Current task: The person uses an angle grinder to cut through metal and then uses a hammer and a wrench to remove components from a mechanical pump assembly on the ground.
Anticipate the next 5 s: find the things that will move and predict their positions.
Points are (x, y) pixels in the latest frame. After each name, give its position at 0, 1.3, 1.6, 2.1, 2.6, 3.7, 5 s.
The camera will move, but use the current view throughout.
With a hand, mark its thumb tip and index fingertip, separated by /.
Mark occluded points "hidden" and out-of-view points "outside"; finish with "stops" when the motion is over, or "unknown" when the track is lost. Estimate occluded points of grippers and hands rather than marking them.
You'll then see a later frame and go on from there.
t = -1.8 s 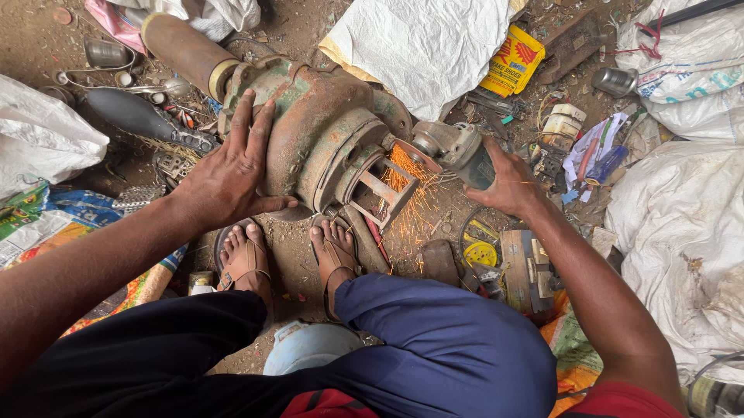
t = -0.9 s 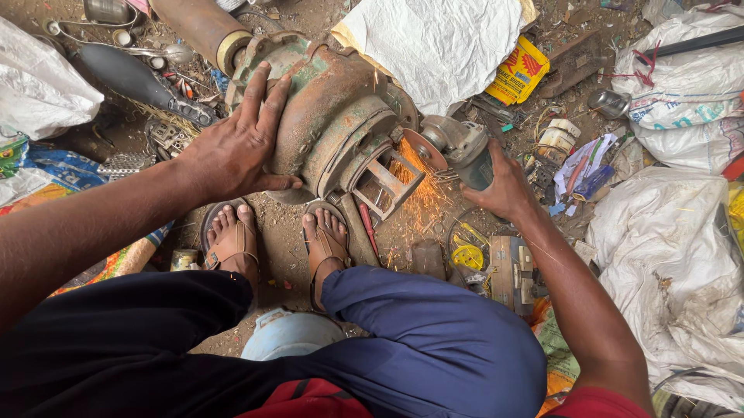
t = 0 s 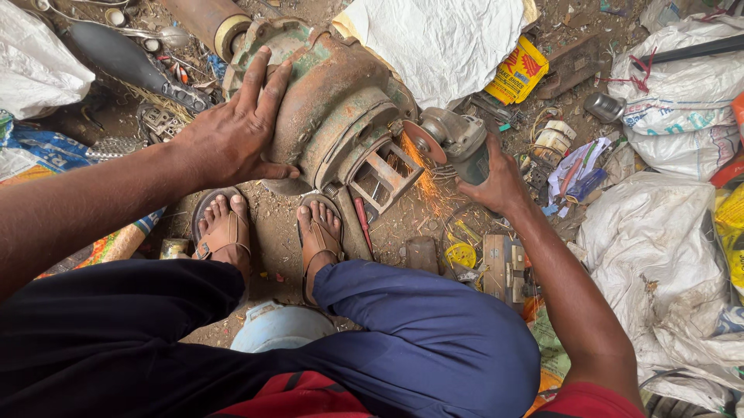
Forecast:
angle grinder with red disc: (463, 142) (459, 136) (458, 135) (459, 135) (459, 132) stops

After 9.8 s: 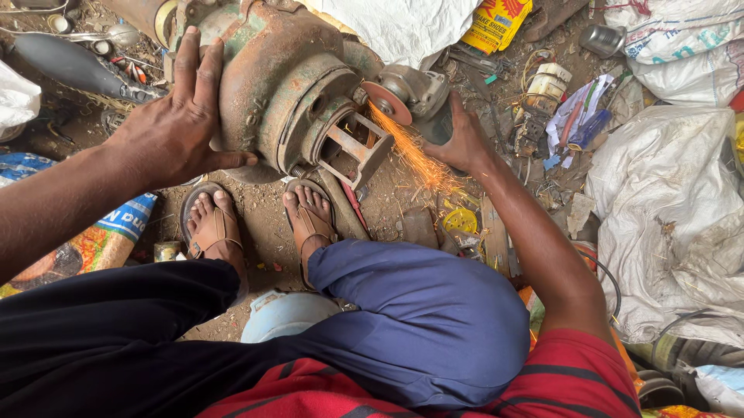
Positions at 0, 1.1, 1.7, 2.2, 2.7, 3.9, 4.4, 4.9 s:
right hand: (423, 145)/(447, 85) (428, 145)/(460, 82) (419, 144)/(448, 82) (419, 142)/(442, 82) (416, 141)/(445, 82) (423, 152)/(446, 91) (417, 149)/(442, 87) (407, 150)/(448, 95)

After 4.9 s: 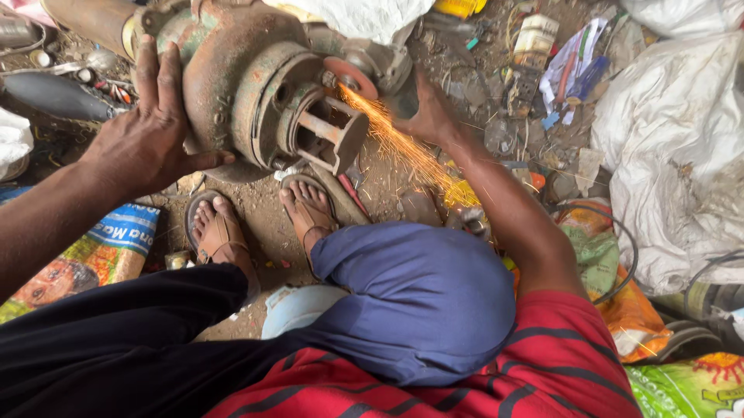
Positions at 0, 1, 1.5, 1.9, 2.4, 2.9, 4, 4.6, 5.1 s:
angle grinder with red disc: (387, 72) (401, 94) (407, 93) (403, 89) (400, 90) (391, 76) (388, 82) (461, 119) (498, 142)
left hand: (229, 167)/(162, 45) (241, 169)/(182, 47) (243, 159)/(180, 43) (239, 161)/(180, 47) (242, 168)/(182, 54) (239, 164)/(175, 41) (233, 163)/(171, 45) (265, 178)/(255, 95) (432, 215)/(457, 204)
right hand: (390, 130)/(423, 65) (417, 138)/(439, 77) (413, 135)/(428, 82) (411, 133)/(426, 76) (408, 131)/(426, 64) (398, 120)/(417, 72) (393, 129)/(417, 70) (437, 143)/(468, 100) (479, 159)/(471, 155)

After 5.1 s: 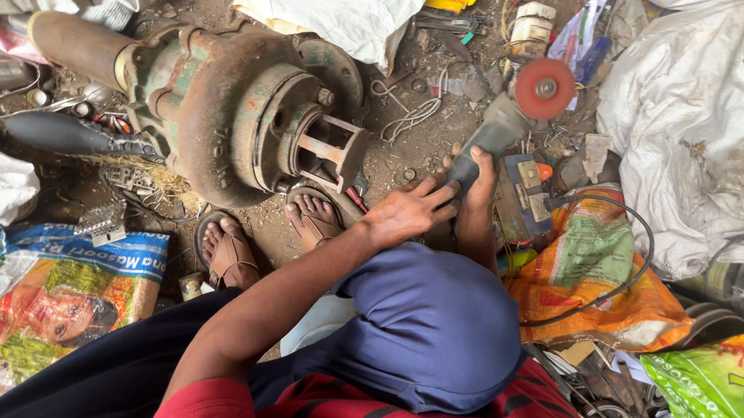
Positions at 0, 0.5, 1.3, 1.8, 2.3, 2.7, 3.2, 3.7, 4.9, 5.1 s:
angle grinder with red disc: (498, 131) (481, 141) (471, 108) (453, 104) stops
wooden-handled hammer: (348, 207) (348, 207) (348, 207) (348, 207) (358, 202) (354, 199) (412, 60) (407, 37) (344, 96) (440, 14)
left hand: (430, 215)/(455, 202) (409, 222)/(429, 213) (113, 201)/(112, 200) (140, 196)/(138, 193) (161, 163)/(157, 146) (216, 118)/(175, 59) (191, 110)/(169, 57) (192, 112)/(163, 54) (187, 110)/(152, 50) (189, 110)/(154, 48)
right hand: (478, 152)/(470, 147) (483, 148)/(464, 140) (457, 102)/(465, 113) (433, 125)/(472, 122) (341, 210)/(341, 193) (368, 218)/(369, 208) (447, 65)/(437, 108) (450, 49)/(434, 99) (394, 117)/(410, 137) (462, 26)/(457, 80)

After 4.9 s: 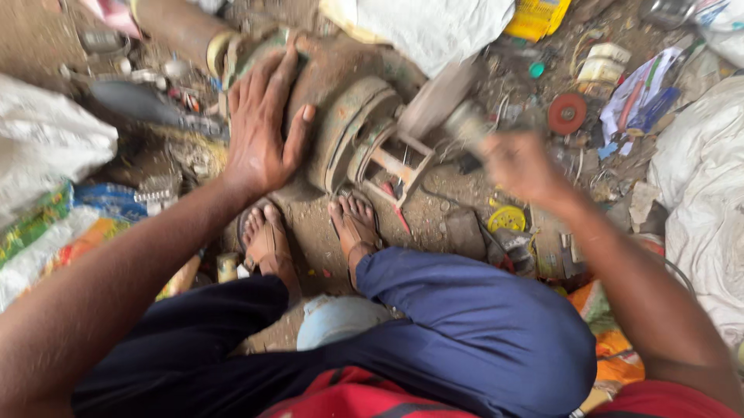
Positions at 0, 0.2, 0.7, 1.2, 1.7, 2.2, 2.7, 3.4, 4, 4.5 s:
wooden-handled hammer: (472, 129) (572, 67) (532, 77) (512, 101) (460, 136) (441, 150) (450, 138) (555, 79) (458, 130) (458, 136)
right hand: (486, 148)/(491, 167) (568, 73)/(547, 121) (536, 87)/(518, 125) (504, 117)/(501, 149) (540, 99)/(523, 136) (452, 163)/(462, 179) (462, 152)/(473, 159) (507, 116)/(507, 141) (462, 150)/(473, 157) (466, 152)/(468, 150)

